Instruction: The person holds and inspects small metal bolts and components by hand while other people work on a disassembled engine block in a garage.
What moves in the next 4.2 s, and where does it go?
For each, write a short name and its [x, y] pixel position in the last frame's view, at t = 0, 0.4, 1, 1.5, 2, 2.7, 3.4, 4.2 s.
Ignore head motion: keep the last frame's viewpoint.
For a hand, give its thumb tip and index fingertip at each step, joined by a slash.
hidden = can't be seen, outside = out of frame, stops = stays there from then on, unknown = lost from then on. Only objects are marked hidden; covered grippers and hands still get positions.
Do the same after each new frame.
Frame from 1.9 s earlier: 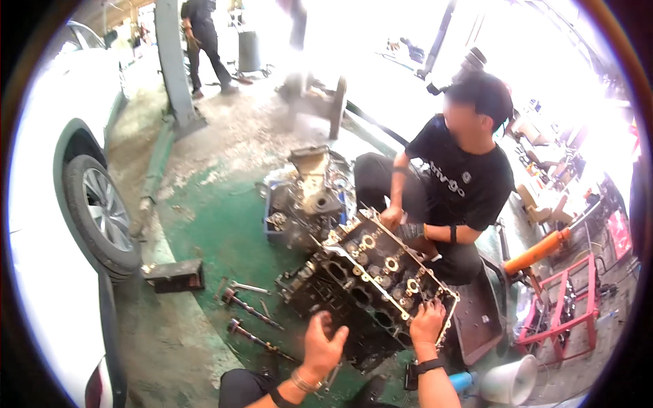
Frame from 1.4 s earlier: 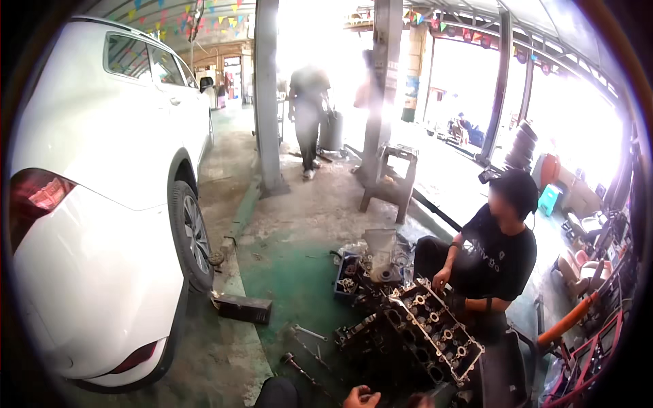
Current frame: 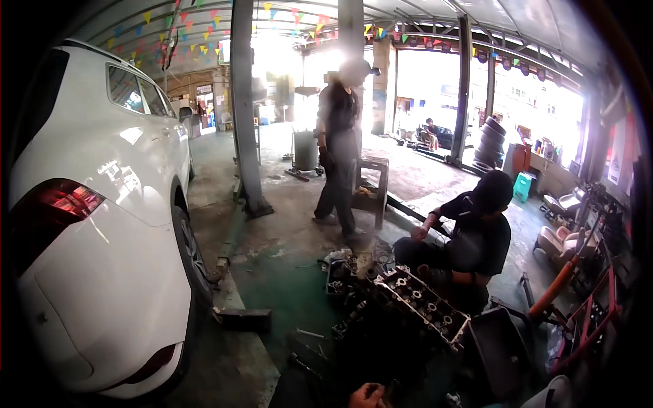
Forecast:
left hand: [379, 389]/[381, 389] [371, 385]/[373, 386] [351, 382]/[357, 387] [347, 384]/[353, 389] stops

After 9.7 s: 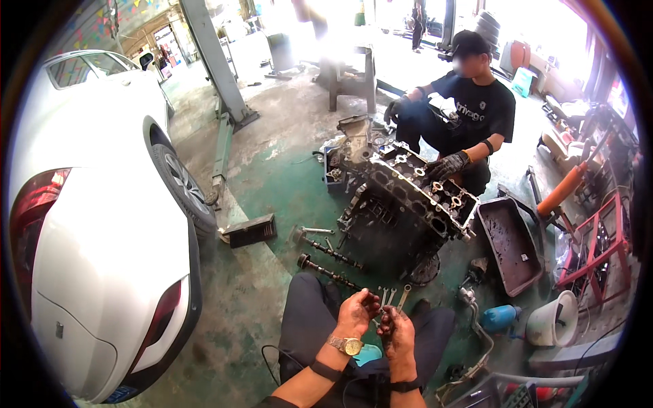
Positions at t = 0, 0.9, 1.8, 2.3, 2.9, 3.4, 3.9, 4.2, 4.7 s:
left hand: [365, 286]/[369, 291] [332, 276]/[339, 282] [329, 282]/[334, 287] [328, 281]/[333, 287] [329, 282]/[335, 286] [328, 283]/[334, 288] [326, 285]/[332, 290] [327, 286]/[333, 290] [334, 287]/[337, 294]

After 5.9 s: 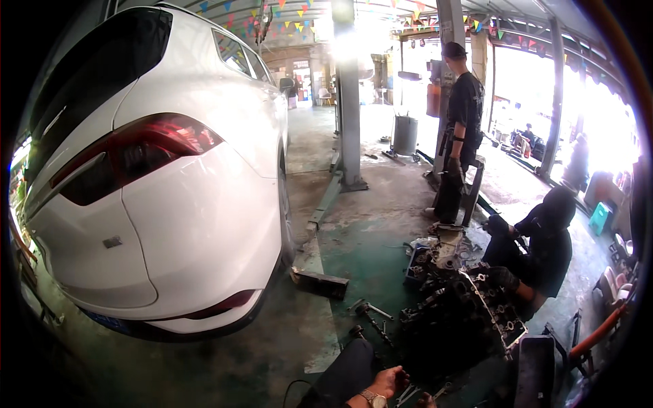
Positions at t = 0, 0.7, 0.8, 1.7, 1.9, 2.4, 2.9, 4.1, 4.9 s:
metal wrench: hidden [436, 393] [436, 393] [429, 401] [424, 400] [449, 394] [483, 370] [405, 403] [404, 404]
left hand: [401, 363]/[404, 369] [393, 359]/[395, 366] [393, 359]/[395, 365] [392, 373]/[394, 378] [393, 374]/[394, 380] [386, 380]/[389, 385] [403, 385]/[405, 391] [388, 389]/[387, 395] [389, 387]/[388, 393]
right hand: [425, 400]/[419, 399] [429, 393]/[424, 391] [430, 393]/[425, 391] [424, 400]/[419, 399] [423, 399]/[414, 399] [455, 392]/[444, 389] [483, 368]/[476, 368] [402, 403]/[397, 404] [399, 402]/[394, 405]

